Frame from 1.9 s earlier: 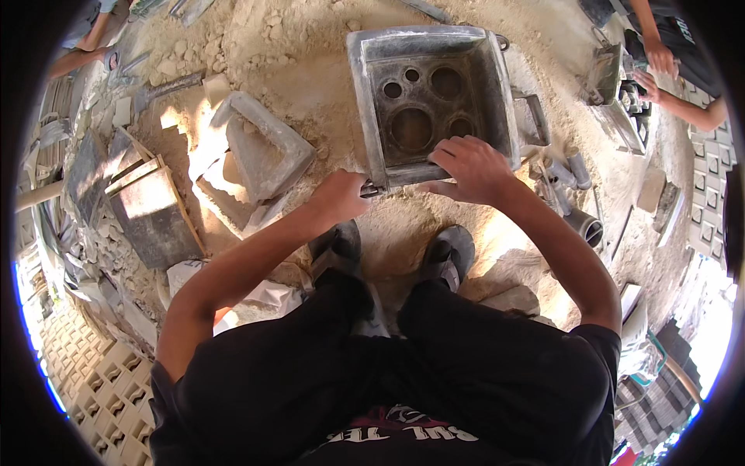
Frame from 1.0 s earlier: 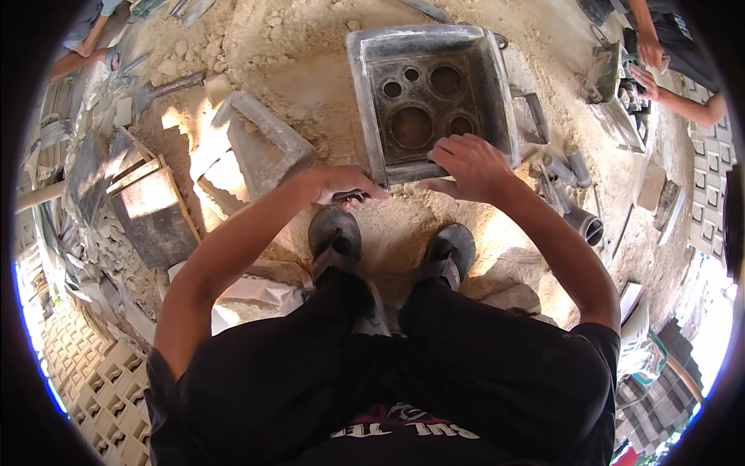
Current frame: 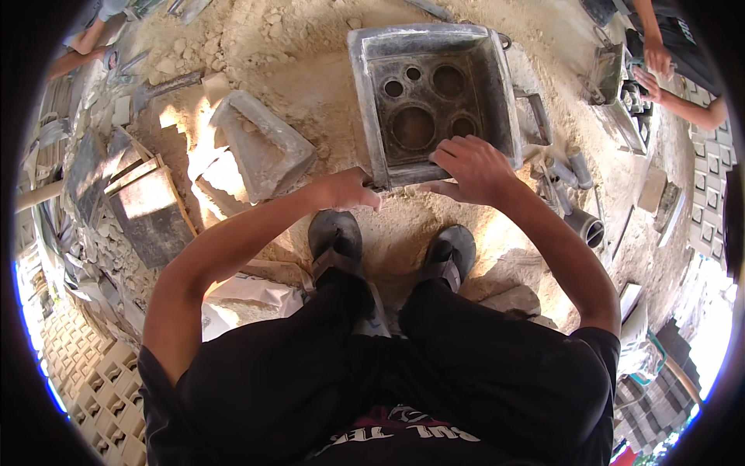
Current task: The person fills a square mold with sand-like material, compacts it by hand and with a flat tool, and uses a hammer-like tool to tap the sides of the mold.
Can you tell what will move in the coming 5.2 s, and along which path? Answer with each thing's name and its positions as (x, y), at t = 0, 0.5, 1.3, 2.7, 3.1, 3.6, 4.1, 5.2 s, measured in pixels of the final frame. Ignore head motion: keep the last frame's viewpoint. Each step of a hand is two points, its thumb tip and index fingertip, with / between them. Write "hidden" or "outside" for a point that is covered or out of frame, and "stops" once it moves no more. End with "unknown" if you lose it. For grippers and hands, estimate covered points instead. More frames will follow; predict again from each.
square metal mold with round holes: (433, 104) (431, 105) (430, 108) (431, 116) stops
left hand: (378, 205)/(370, 203) (376, 206)/(365, 205) (393, 203)/(389, 190) (419, 52)/(405, 27) (414, 59)/(407, 31) stops
right hand: (426, 190)/(444, 164) (424, 190)/(445, 166) (426, 191)/(441, 166) (477, 56)/(477, 38) (469, 57)/(473, 49) (474, 54)/(471, 43) (473, 57)/(475, 51) (477, 55)/(464, 49)

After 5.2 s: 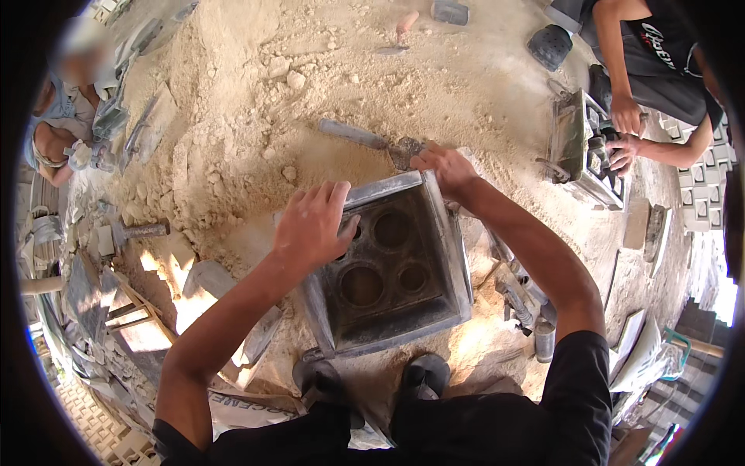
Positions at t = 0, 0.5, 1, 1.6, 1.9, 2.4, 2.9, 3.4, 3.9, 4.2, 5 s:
square metal mold with round holes: (380, 263) (377, 262) (374, 263) (366, 248) (363, 212) (397, 242) (396, 314) (398, 322) (395, 321) (402, 316) (371, 285)
left hand: (353, 219)/(341, 186) (351, 221)/(341, 185) (320, 264)/(308, 240) (308, 277)/(308, 261) (302, 248)/(299, 237) (328, 311)/(325, 298) (328, 368)/(319, 334) (310, 386)/(322, 342) (328, 371)/(325, 349) (315, 356)/(320, 338) (305, 281)/(312, 277)
right hand: (425, 167)/(411, 161) (420, 181)/(423, 176) (434, 243)/(450, 219) (439, 245)/(450, 245) (436, 226)/(446, 237) (446, 273)/(451, 265) (448, 316)/(455, 303) (455, 324)/(461, 312) (456, 326)/(464, 315) (455, 303)/(464, 291) (430, 251)/(442, 256)

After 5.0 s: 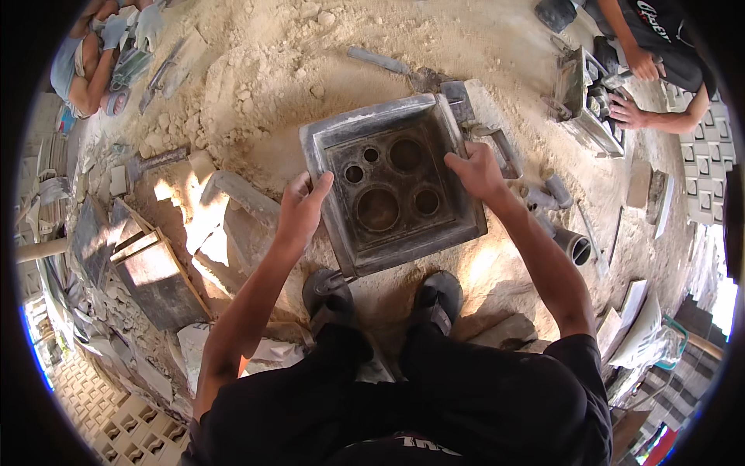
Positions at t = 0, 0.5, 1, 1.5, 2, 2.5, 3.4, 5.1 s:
left hand: (330, 174)/(336, 176) (327, 173)/(334, 175) (326, 138)/(308, 150) (379, 127)/(364, 106) (380, 132)/(364, 106) (382, 134)/(366, 105) (342, 274)/(335, 256) (367, 274)/(360, 268)
right hand: (447, 158)/(458, 167) (448, 154)/(463, 162) (481, 107)/(480, 91) (433, 99)/(435, 94) (434, 101)/(428, 96) (430, 102)/(424, 95) (469, 116)/(464, 99) (412, 179)/(407, 168)

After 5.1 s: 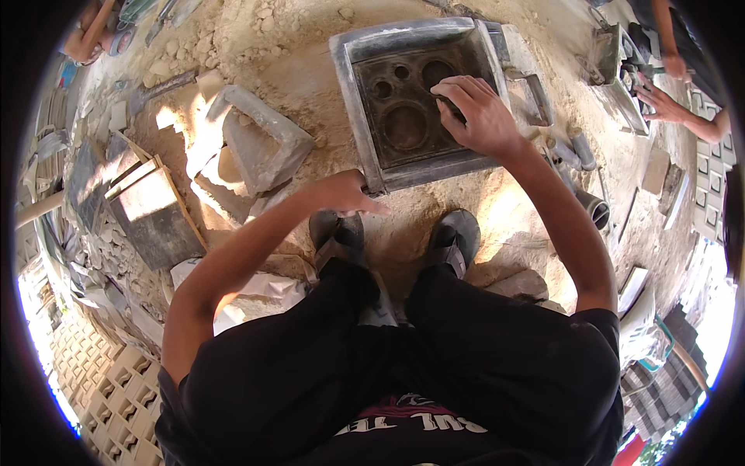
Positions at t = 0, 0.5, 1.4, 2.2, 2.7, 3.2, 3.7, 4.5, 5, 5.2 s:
square metal mold with round holes: (419, 105) (417, 105) (416, 105) (416, 107) (415, 106) (419, 102) (416, 113) (435, 93) stops
left hand: (381, 205)/(373, 199) (375, 202)/(366, 190) (381, 202)/(369, 189) (384, 202)/(386, 189) (374, 201)/(375, 185) (363, 94)/(335, 93) (357, 121)/(317, 102) unknown
right hand: (443, 104)/(440, 91) (441, 108)/(438, 95) (439, 115)/(436, 100) (439, 116)/(436, 100) (439, 113)/(436, 95) (481, 80)/(502, 58) (484, 93)/(499, 72) unknown

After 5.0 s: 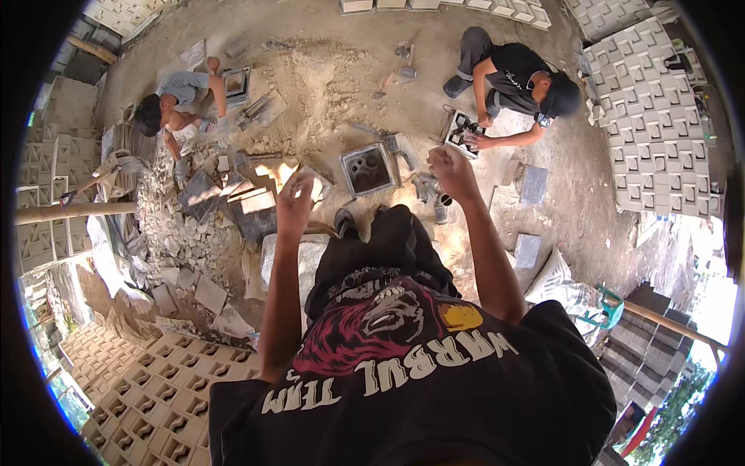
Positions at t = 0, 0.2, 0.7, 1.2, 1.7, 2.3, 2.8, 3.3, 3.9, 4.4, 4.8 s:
left hand: (310, 180)/(310, 177) (284, 184)/(287, 180) (303, 168)/(307, 166) (364, 162)/(363, 161) (369, 198)/(366, 201) (360, 175)/(357, 178) (350, 155)/(348, 155) (382, 101)/(382, 100) (498, 128)/(496, 132) (542, 242)/(537, 242) (528, 281)/(523, 281)
right hand: (431, 155)/(432, 155) (423, 153)/(425, 153) (430, 142)/(435, 136) (441, 141)/(442, 140) (391, 180)/(398, 177) (382, 172)/(390, 167) (401, 150)/(405, 154) (454, 104)/(451, 109) (532, 193)/(526, 197) (539, 297)/(532, 297) (507, 334)/(498, 332)

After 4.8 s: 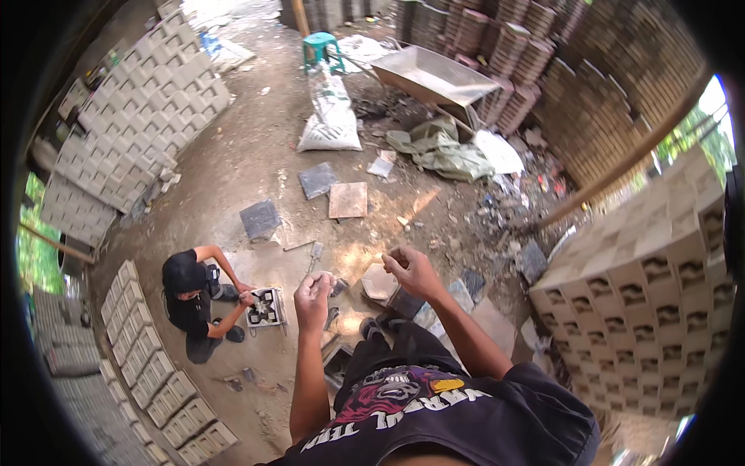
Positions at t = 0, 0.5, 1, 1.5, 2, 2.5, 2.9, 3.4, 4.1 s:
dark square board: (406, 303) (406, 303) (406, 303) (412, 298) (380, 281) stops
left hand: (325, 278)/(330, 277) (381, 312)/(381, 314) (391, 314)/(385, 320) (401, 312)/(400, 318) (371, 294)/(356, 300) (361, 295)/(353, 294) (319, 272)/(321, 271) (271, 296)/(273, 297) (289, 420)/(290, 418)
right hand: (386, 259)/(390, 261) (425, 313)/(427, 316) (412, 302)/(420, 293) (417, 289)/(426, 277) (381, 273)/(385, 260) (385, 283)/(385, 274) (360, 263)/(365, 264) (321, 240)/(320, 244) (273, 373)/(278, 368)

